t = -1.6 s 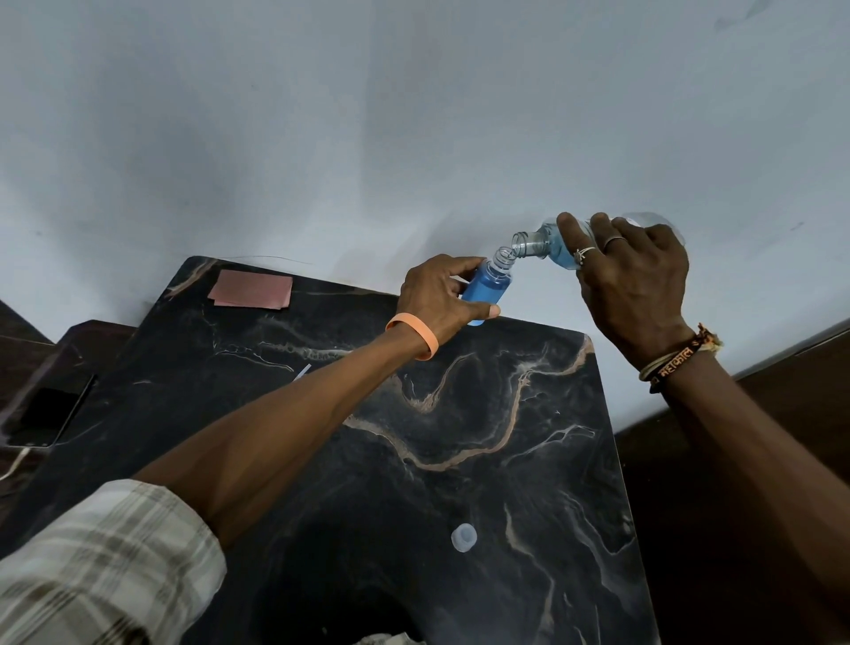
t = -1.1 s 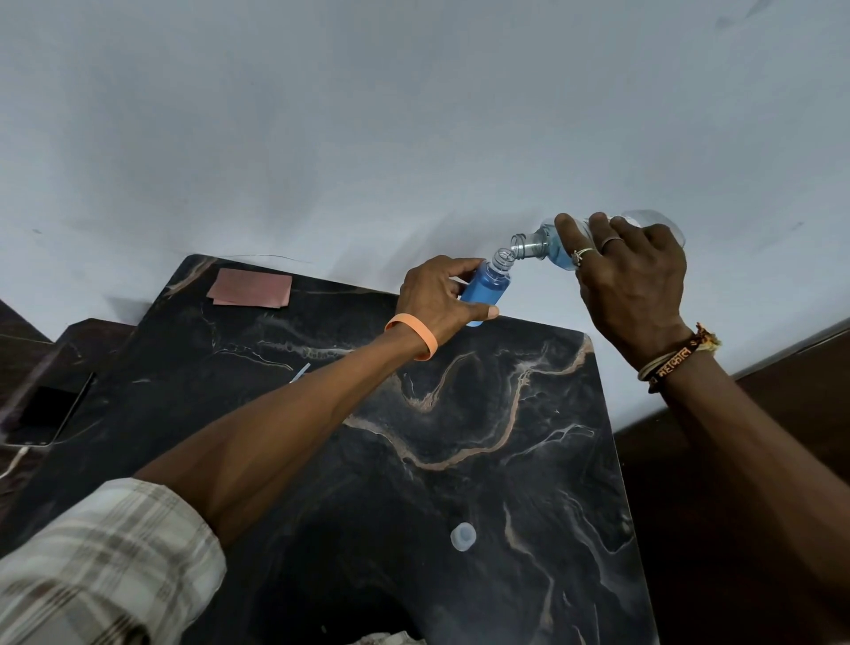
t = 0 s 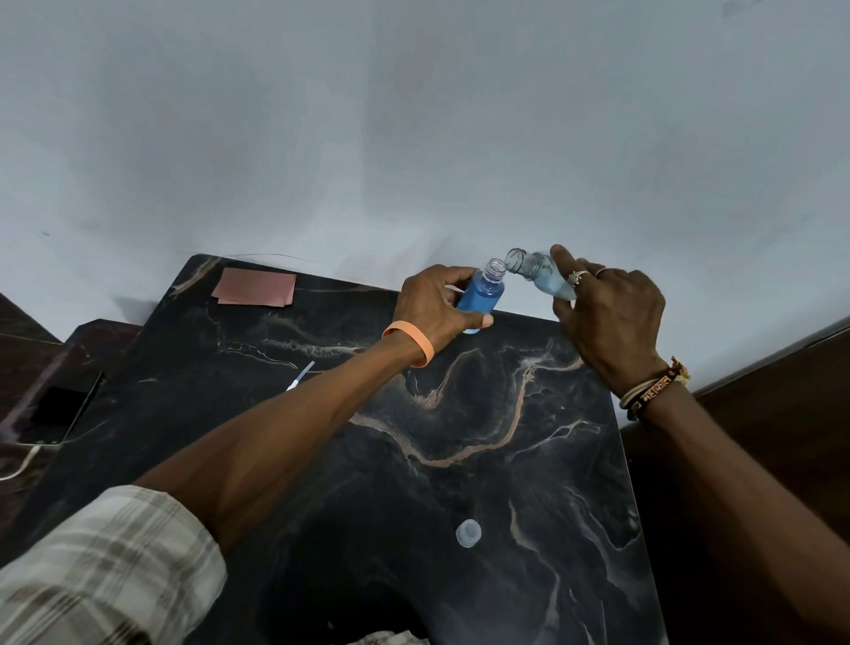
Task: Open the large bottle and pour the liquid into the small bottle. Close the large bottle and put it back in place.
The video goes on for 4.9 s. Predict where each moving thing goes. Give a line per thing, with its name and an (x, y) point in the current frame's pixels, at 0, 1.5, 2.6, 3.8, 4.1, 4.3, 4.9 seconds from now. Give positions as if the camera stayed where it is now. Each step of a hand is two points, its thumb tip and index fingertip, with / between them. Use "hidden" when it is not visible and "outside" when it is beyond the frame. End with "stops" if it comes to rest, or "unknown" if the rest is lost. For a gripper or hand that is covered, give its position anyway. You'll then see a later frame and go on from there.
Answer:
large clear mouthwash bottle: (562, 281) (461, 428) (521, 432) (576, 475) (576, 475) (576, 475) (583, 471)
small clear bottle: (481, 294) (417, 410) stops
translucent white bottle cap: (467, 533) (467, 533) (467, 533) (467, 533) (467, 533) (465, 534) (645, 454)
left hand: (491, 317)/(477, 277) (427, 429)/(416, 404) (489, 457)/(497, 412) (505, 470)/(528, 448) (478, 469)/(498, 454) (469, 474)/(485, 461) (609, 507)/(593, 428)
right hand: (571, 291)/(567, 249) (460, 424)/(448, 394) (511, 443)/(530, 410) (567, 514)/(616, 496) (470, 565)/(479, 520) (459, 555)/(452, 519) (645, 459)/(645, 431)

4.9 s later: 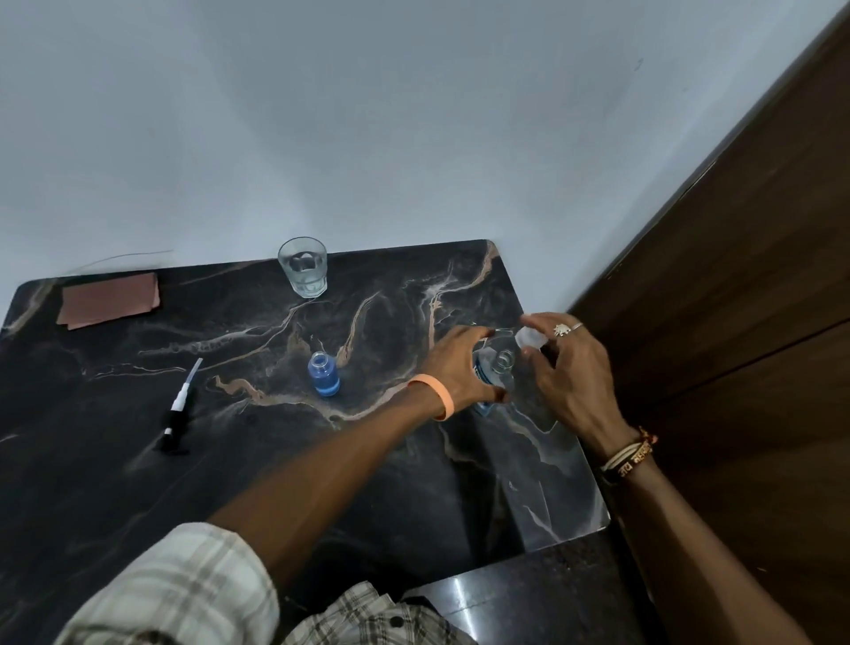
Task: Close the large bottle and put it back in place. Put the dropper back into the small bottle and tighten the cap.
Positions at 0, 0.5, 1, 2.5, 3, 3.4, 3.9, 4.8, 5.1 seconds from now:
translucent white bottle cap: (530, 339) (506, 356) stops
left hand: (511, 398)/(488, 331) (517, 384)/(497, 351) (510, 383)/(498, 353) (500, 382)/(498, 355) (506, 383)/(495, 363) (502, 382)/(495, 360) (498, 381)/(495, 356) (391, 313)/(386, 269) (214, 308)/(206, 277)
right hand: (527, 344)/(523, 318) (510, 363)/(489, 338) (503, 356)/(495, 338) (486, 371)/(481, 355) (488, 368)/(489, 355) (488, 364)/(496, 358) (491, 355)/(500, 362) (422, 280)/(467, 236) (273, 280)/(296, 248)

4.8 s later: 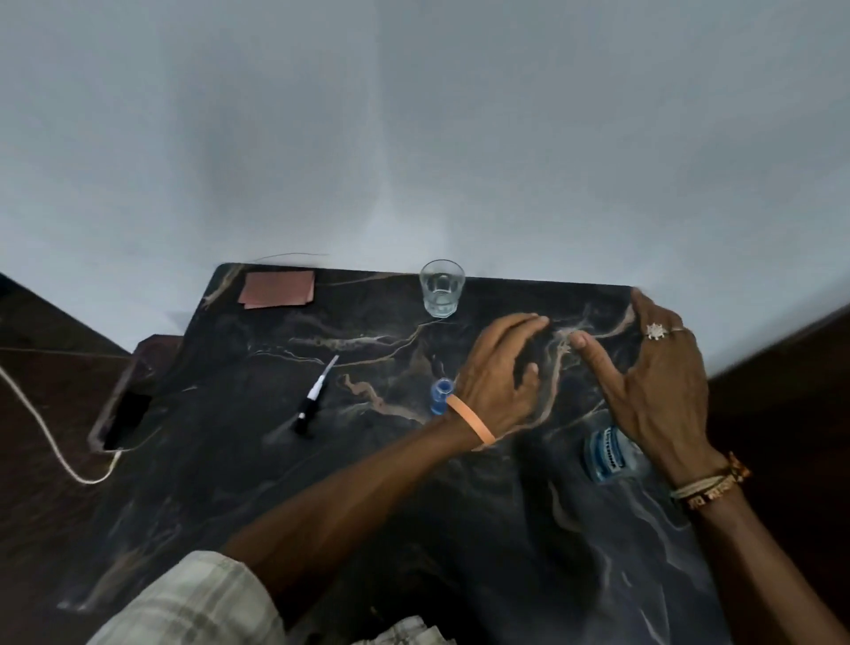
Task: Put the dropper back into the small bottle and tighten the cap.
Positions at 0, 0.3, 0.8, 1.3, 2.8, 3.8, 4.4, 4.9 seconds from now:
black pump dropper with white tube: (312, 398) (312, 398) (312, 398) (306, 398) (470, 330) (458, 355) (444, 381) (442, 388)
left hand: (532, 362)/(537, 317) (367, 323)/(366, 294) (269, 383)/(276, 374) (300, 408)/(299, 398) (459, 330)/(459, 323) (452, 352)/(454, 341) (432, 385)/(436, 375) (441, 425)/(439, 392)
right hand: (578, 338)/(635, 297) (427, 310)/(450, 281) (315, 388)/(313, 379) (314, 412)/(308, 400) (465, 339)/(463, 317) (457, 349)/(474, 363) (437, 388)/(447, 383) (437, 402)/(440, 386)

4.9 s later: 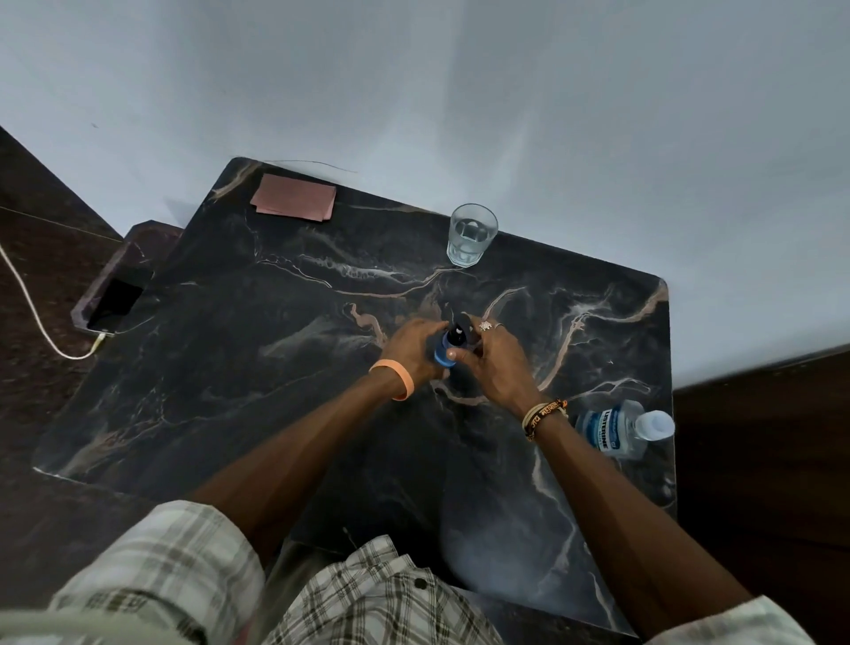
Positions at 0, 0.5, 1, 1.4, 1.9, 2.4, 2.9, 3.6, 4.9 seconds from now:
left hand: (446, 373)/(450, 340) (456, 344)/(455, 334) (454, 342)/(455, 334) (451, 345)/(451, 332) (450, 345)/(450, 336) stops

